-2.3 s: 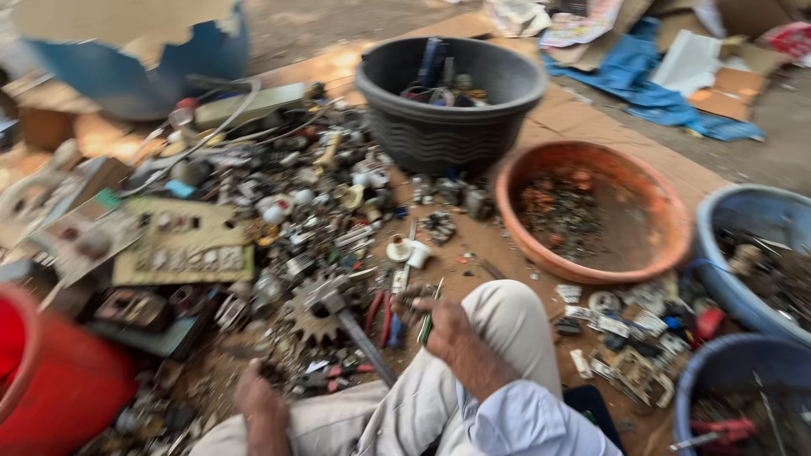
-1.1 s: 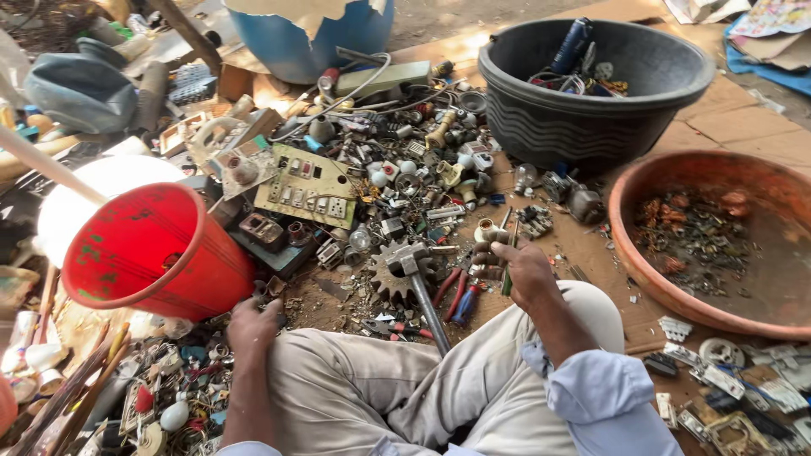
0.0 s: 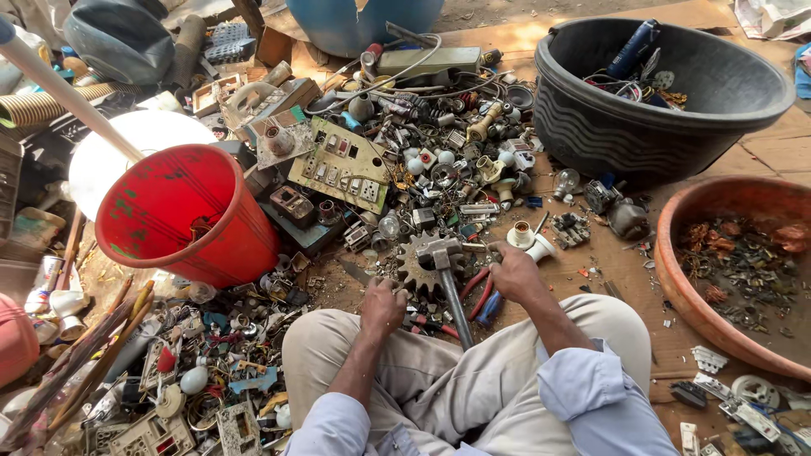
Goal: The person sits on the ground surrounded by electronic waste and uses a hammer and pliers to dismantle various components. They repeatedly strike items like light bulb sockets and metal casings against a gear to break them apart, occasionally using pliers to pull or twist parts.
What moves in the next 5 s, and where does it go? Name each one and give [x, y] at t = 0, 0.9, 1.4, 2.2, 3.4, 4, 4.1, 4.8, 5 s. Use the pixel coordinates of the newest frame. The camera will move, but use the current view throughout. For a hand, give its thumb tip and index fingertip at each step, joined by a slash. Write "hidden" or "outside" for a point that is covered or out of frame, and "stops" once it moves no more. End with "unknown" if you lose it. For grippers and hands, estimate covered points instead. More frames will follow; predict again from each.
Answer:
green-handled screwdriver: [489, 248] [504, 263] [501, 265] [501, 264] [501, 274] [499, 288] stops
left hand: [403, 291]/[395, 286] [420, 301]/[407, 290] [425, 305]/[414, 294] [424, 306]/[413, 295] [426, 307]/[418, 301] [285, 299]/[291, 297] [271, 326]/[279, 329] [295, 348]/[303, 349] [292, 351]/[300, 350]
right hand: [494, 264]/[492, 245] [515, 284]/[509, 263] [503, 284]/[499, 260] [513, 285]/[508, 260] [506, 295]/[501, 274] [501, 300]/[491, 277] stops

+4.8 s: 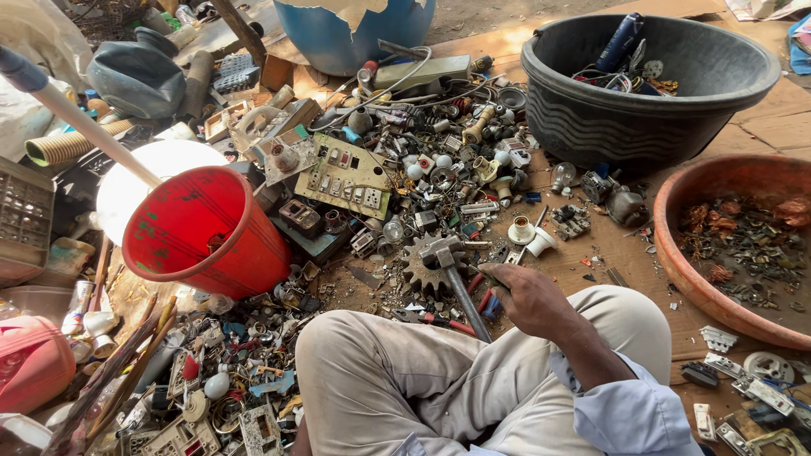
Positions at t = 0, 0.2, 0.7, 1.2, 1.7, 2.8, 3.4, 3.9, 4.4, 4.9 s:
steel hammer: [456, 281] [456, 281] [456, 281] [456, 281] [456, 281] hidden hidden [456, 283] [434, 257] [442, 255]
grey bulb fitting with metal core: hidden hidden hidden hidden hidden hidden [399, 237] [408, 268] [411, 264] [414, 264]
left hand: [303, 355]/[311, 355] [301, 357]/[309, 357] [288, 350]/[300, 343] [370, 245]/[376, 247] [374, 233]/[375, 235] [356, 238]/[357, 237] [404, 252]/[413, 249] [404, 282]/[394, 265] [415, 281]/[397, 258] [417, 280]/[399, 259]
right hand: [493, 288]/[484, 265] [494, 288]/[483, 265] [491, 288]/[481, 266] [497, 271]/[491, 261] [426, 216]/[431, 208] [388, 228]/[405, 223] [397, 260]/[409, 235] [454, 288]/[455, 302] [430, 276]/[443, 256] [435, 277]/[445, 271]

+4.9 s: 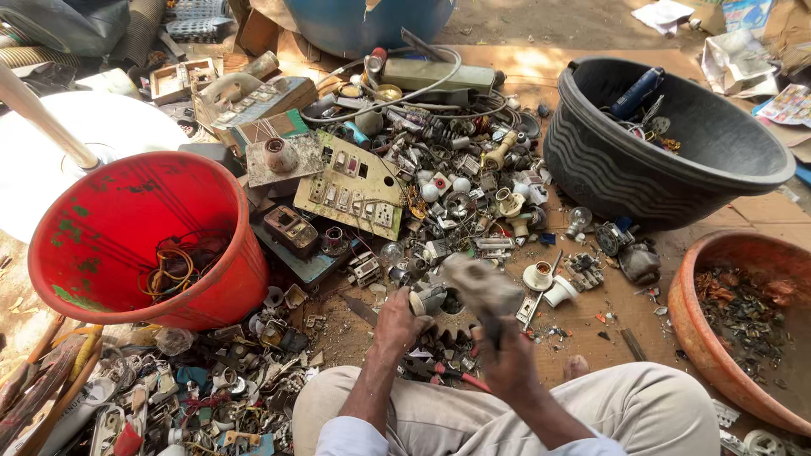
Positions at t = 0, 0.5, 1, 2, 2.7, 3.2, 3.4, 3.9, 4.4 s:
steel hammer: [488, 308] [464, 314] [464, 313] [477, 333] [473, 322] [473, 337] [475, 310] [485, 310] [489, 302]
grey bulb fitting with metal core: [428, 300] [423, 302] [423, 303] [413, 292] [432, 299] [412, 299] stops
left hand: [431, 320]/[409, 291] [431, 318]/[411, 291] [426, 320]/[411, 291] [424, 305]/[411, 281] [445, 317]/[434, 308] [411, 306]/[404, 300] [416, 306]/[417, 305] stops
right hand: [479, 334]/[486, 326] [466, 339]/[477, 333] [467, 328]/[480, 327] [467, 336]/[472, 351] [444, 335]/[442, 317] [467, 337]/[466, 344] [473, 334]/[482, 311] [479, 327]/[483, 305] [485, 324]/[492, 294]

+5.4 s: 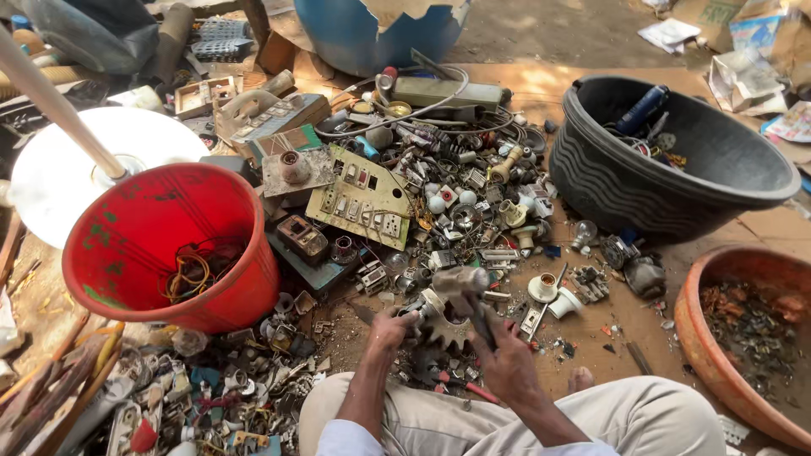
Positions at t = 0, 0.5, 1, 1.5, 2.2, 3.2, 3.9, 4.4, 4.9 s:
steel hammer: [475, 308] [479, 315] [491, 336] [482, 338] [495, 310] [478, 359] [478, 359] [481, 352] [475, 358]
grey bulb fitting with metal core: [421, 309] [415, 321] [422, 333] [420, 319] [417, 317] [485, 332] [543, 285] hidden hidden
white round plastic cap: [432, 303] [424, 316] [423, 329] [423, 312] [441, 306] [429, 298] [412, 302] [398, 300] [99, 441]
left hand: [415, 314]/[413, 312] [408, 318]/[395, 305] [423, 349]/[419, 308] [436, 339]/[400, 304] [417, 334]/[410, 329] [438, 323]/[432, 297] [422, 314]/[413, 307] [411, 313]/[379, 280] [185, 398]/[108, 441]
right hand: [477, 342]/[484, 313] [478, 334]/[486, 309] [485, 352]/[482, 340] [473, 351]/[471, 340] [489, 333]/[499, 323] [489, 335]/[484, 315] [551, 279]/[548, 283] [503, 328]/[504, 310] [484, 339]/[485, 317]

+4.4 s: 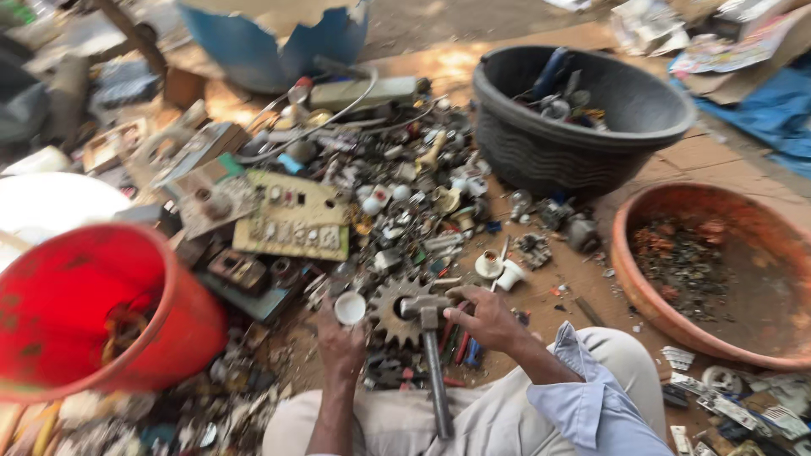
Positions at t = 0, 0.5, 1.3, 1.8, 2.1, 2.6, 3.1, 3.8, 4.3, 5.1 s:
steel hammer: [431, 345] [424, 352] [424, 331] [425, 333] [425, 338] [426, 346] [424, 340] [427, 334] [428, 331] [411, 307]
white round plastic cap: [350, 308] outside hidden hidden hidden hidden hidden hidden hidden hidden
shiny metal cup casing: hidden hidden hidden hidden [340, 302] [296, 323] outside stops
dark grey socket shell: [347, 290] [347, 290] [347, 290] [347, 290] [347, 290] [347, 290] [347, 290] [361, 264] [354, 311] [369, 316]
left hand: [363, 319]/[324, 293] outside [305, 297]/[304, 298] [352, 295]/[346, 288] [335, 296]/[337, 288] [287, 319]/[294, 313] [307, 319]/[307, 320] [375, 271]/[367, 268] [356, 311]/[351, 297] [378, 320]/[369, 300]
right hand: [450, 316]/[452, 298] [432, 331]/[433, 309] [421, 344]/[421, 322] [419, 348]/[419, 322] [420, 353]/[419, 327] [422, 358]/[419, 328] [419, 357]/[422, 332] [422, 366]/[422, 343] [419, 350]/[419, 334] [409, 322]/[416, 311]

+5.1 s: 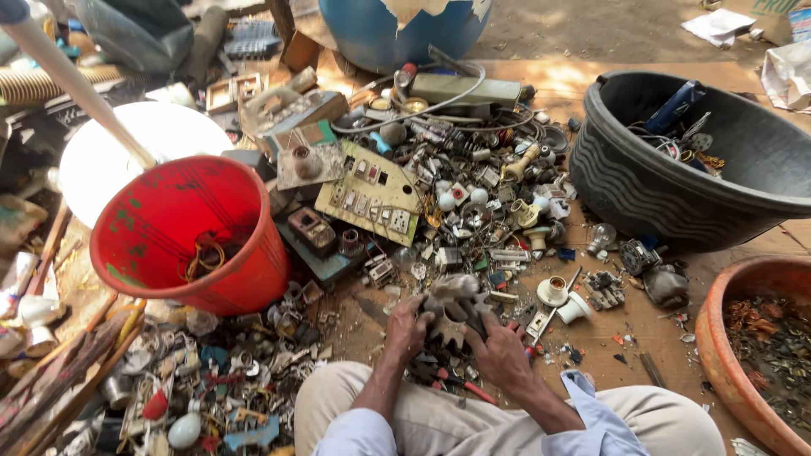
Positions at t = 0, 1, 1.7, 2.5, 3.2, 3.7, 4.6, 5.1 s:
steel hammer: [471, 312] [481, 301] [487, 332] [489, 336] [489, 336] [489, 336] [492, 331] [497, 318]
dark grey socket shell: [427, 308] [423, 308] [414, 302] [430, 313] [448, 299] [462, 300] [435, 311] [414, 309]
left hand: [432, 315]/[427, 293] [429, 315]/[425, 293] [413, 301]/[408, 288] [426, 305]/[428, 298] [457, 303]/[456, 306] [460, 303]/[460, 294] [438, 308]/[427, 297] [406, 297]/[408, 302]
right hand: [466, 325]/[475, 317] [475, 317]/[481, 312] [474, 336]/[487, 348] [459, 331]/[477, 317] [480, 308]/[484, 293] [531, 291]/[528, 296] [482, 342]/[500, 332] [483, 328]/[485, 326]

